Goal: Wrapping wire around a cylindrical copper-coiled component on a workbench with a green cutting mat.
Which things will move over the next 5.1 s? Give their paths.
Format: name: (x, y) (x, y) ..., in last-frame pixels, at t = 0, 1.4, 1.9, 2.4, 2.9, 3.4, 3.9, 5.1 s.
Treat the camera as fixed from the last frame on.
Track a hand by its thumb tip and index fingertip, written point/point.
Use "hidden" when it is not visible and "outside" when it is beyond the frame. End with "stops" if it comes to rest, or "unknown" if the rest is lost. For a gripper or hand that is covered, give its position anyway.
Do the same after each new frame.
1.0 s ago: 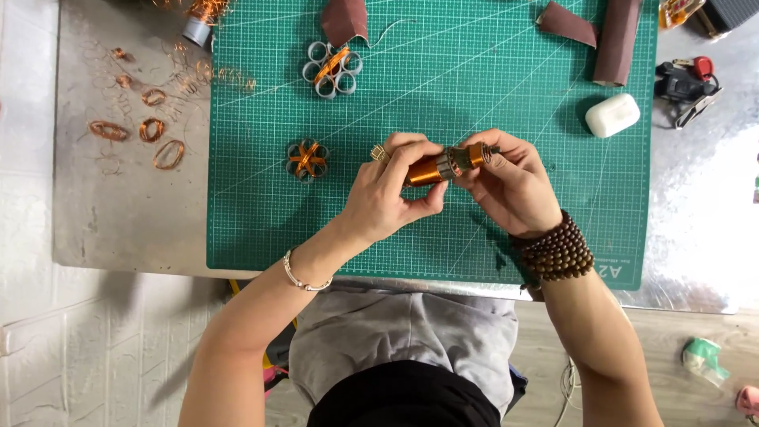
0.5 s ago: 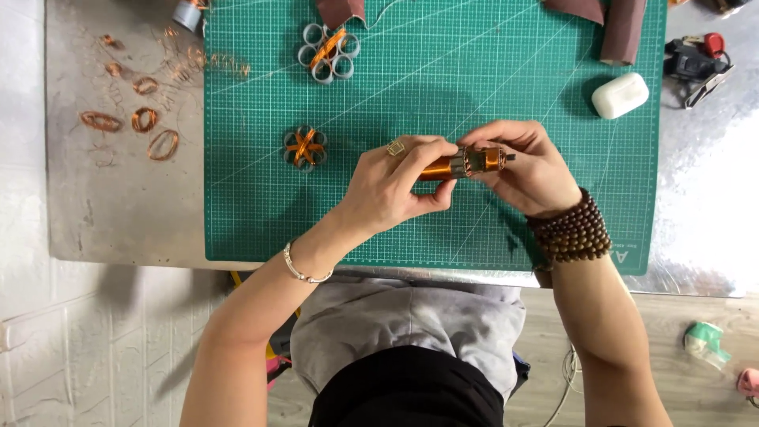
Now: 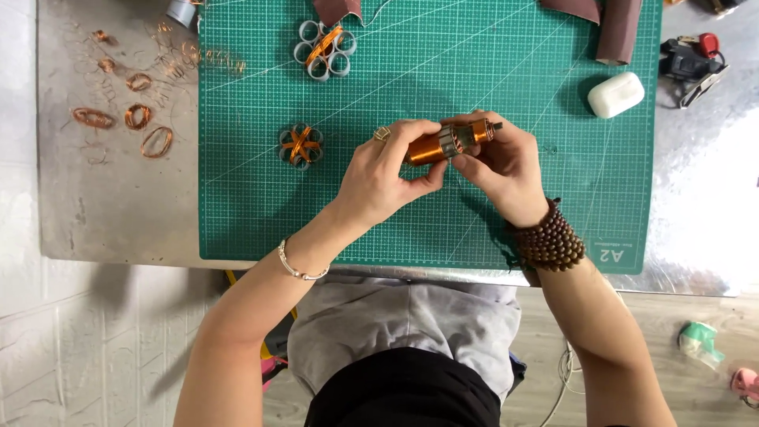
cylindrical copper-coiled component: (447, 141) (438, 139) (445, 146) (448, 153) (428, 118) (432, 124) (438, 156) (447, 189)
left hand: (446, 160)/(438, 126) (438, 154)/(432, 126) (442, 165)/(429, 135) (446, 173)/(437, 135) (431, 135)/(424, 109) (430, 134)/(433, 123) (448, 174)/(445, 149) (442, 204)/(447, 174)
right hand: (448, 154)/(446, 126) (458, 144)/(446, 137) (461, 142)/(447, 132) (458, 145)/(449, 127) (455, 146)/(451, 144) (452, 153)/(450, 157) (450, 154)/(451, 156) (451, 169)/(450, 165)

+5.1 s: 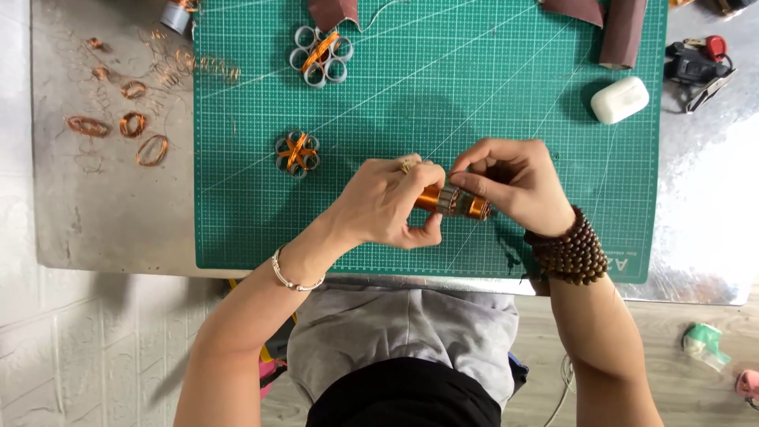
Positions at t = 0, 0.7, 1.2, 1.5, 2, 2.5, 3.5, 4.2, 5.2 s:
cylindrical copper-coiled component: (446, 200) (447, 187) (423, 155) (398, 136) (357, 103) (356, 97) (390, 125) (396, 133) (399, 122)
left hand: (441, 215)/(446, 185) (439, 206)/(444, 188) (427, 177)/(411, 146) (402, 153)/(384, 125) (364, 115)/(343, 103) (361, 110)/(342, 97) (398, 142)/(377, 122) (409, 150)/(383, 130) (385, 129)/(411, 105)
right hand: (449, 180)/(448, 176) (450, 175)/(447, 172) (446, 172)/(447, 172) (453, 167)/(452, 149) (568, 94)/(579, 65) outside (449, 141)/(453, 104) (439, 134)/(427, 141) (442, 139)/(426, 137)

